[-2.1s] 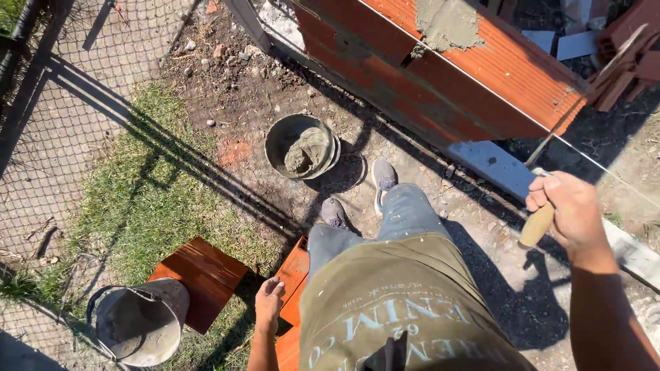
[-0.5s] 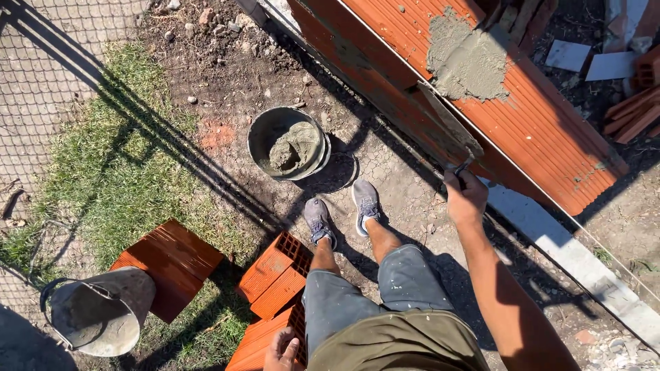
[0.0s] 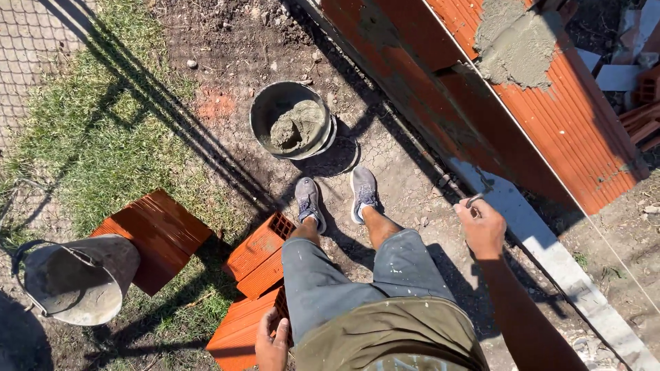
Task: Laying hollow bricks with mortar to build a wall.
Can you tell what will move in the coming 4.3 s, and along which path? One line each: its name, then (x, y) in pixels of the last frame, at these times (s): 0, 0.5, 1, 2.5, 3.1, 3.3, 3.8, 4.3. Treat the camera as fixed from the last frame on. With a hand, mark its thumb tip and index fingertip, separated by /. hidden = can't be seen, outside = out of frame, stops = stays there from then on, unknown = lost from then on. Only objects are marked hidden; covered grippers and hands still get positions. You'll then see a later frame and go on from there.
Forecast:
steel trowel with wooden handle: (474, 177) (471, 136) outside (592, 50) (613, 111) (620, 127) (592, 126) (566, 102)
left hand: (284, 321)/(275, 311) (239, 279)/(236, 273) (451, 153)/(451, 125) (485, 155)/(526, 129) (446, 78)/(444, 77) (442, 52)/(445, 54) (447, 51)/(449, 58) (454, 49)/(451, 60)
right hand: (458, 205)/(459, 206) (455, 203)/(456, 195) outside (549, 118)/(552, 101) (603, 194)/(613, 217) (637, 213)/(635, 214) (637, 198)/(648, 182) (629, 157)/(628, 143)

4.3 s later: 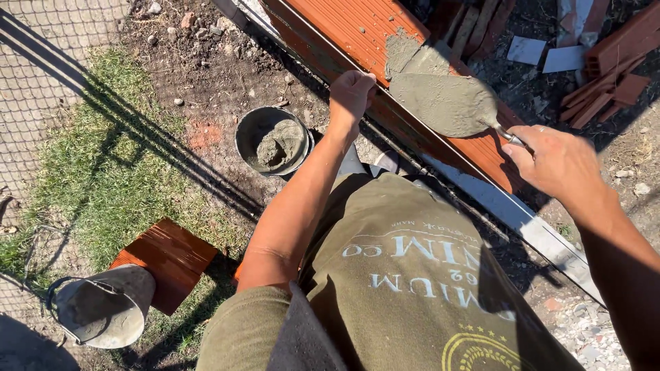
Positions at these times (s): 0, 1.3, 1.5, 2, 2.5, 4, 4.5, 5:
steel trowel with wooden handle: (462, 109) (614, 231) (586, 320) (480, 310) (479, 199) hidden hidden (437, 323)
left hand: (372, 79)/(371, 88) (372, 99)/(370, 103) (442, 126)/(431, 124) (488, 137)/(509, 109) (481, 148)/(507, 119) (307, 222)/(308, 215) (306, 266)/(298, 257) (278, 254)/(277, 250)
right hand: (509, 147)/(512, 135) (609, 289)/(600, 286) (571, 343)/(560, 335) (464, 317)/(461, 318) (470, 207)/(460, 214) unknown

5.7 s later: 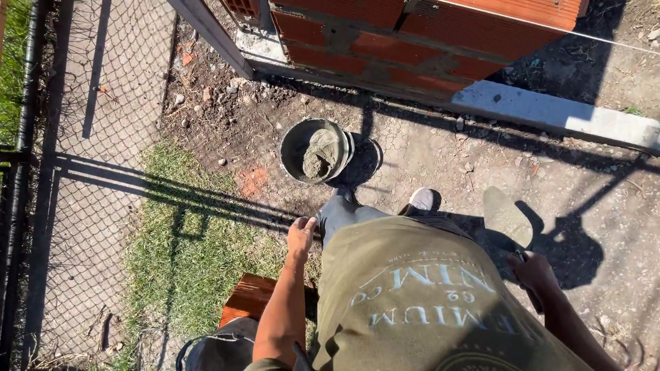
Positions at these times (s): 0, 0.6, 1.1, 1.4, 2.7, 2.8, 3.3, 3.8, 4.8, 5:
steel trowel with wooden handle: (509, 227) (503, 237) (534, 199) (512, 189) (461, 146) (429, 138) (313, 159) (307, 152) (303, 145) (305, 140)
left hand: (314, 217)/(313, 219) (323, 222)/(319, 222) (316, 264)/(312, 264) (290, 234)/(286, 232) outside outside (294, 111)/(298, 115) (232, 113)/(252, 111) (228, 102)/(246, 100) (227, 101)/(243, 99)
right hand: (505, 255)/(514, 271) (501, 258)/(501, 273) (523, 215)/(521, 226) (504, 204)/(498, 215) (428, 153)/(411, 150) (405, 151)/(390, 146) (284, 165)/(279, 170) (291, 148)/(302, 148) (288, 145)/(277, 149) (289, 147)/(278, 147)

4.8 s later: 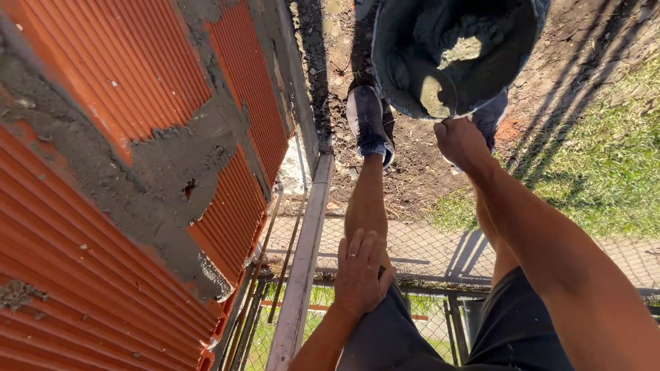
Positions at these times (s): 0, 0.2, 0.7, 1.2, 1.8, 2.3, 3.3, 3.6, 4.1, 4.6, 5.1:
steel trowel with wooden handle: (431, 91) (421, 91) (641, 81) (437, 49) (460, 81) (423, 90) (265, 196) (175, 243) (55, 238) (83, 352) (73, 263)
left hand: (394, 270)/(383, 242) (393, 273)/(382, 246) (396, 260)/(380, 232) (398, 262)/(381, 237) (396, 273)/(382, 248) (392, 266)/(377, 242) outside/(362, 351) outside outside outside outside
right hand: (437, 126)/(448, 144) (441, 125)/(446, 148) (595, 153)/(557, 153) (401, 188)/(385, 180) (467, 121)/(482, 130) (444, 131)/(454, 154) (283, 268)/(271, 283) (268, 314)/(259, 319) (178, 271)/(165, 319) outside (172, 292)/(172, 334)

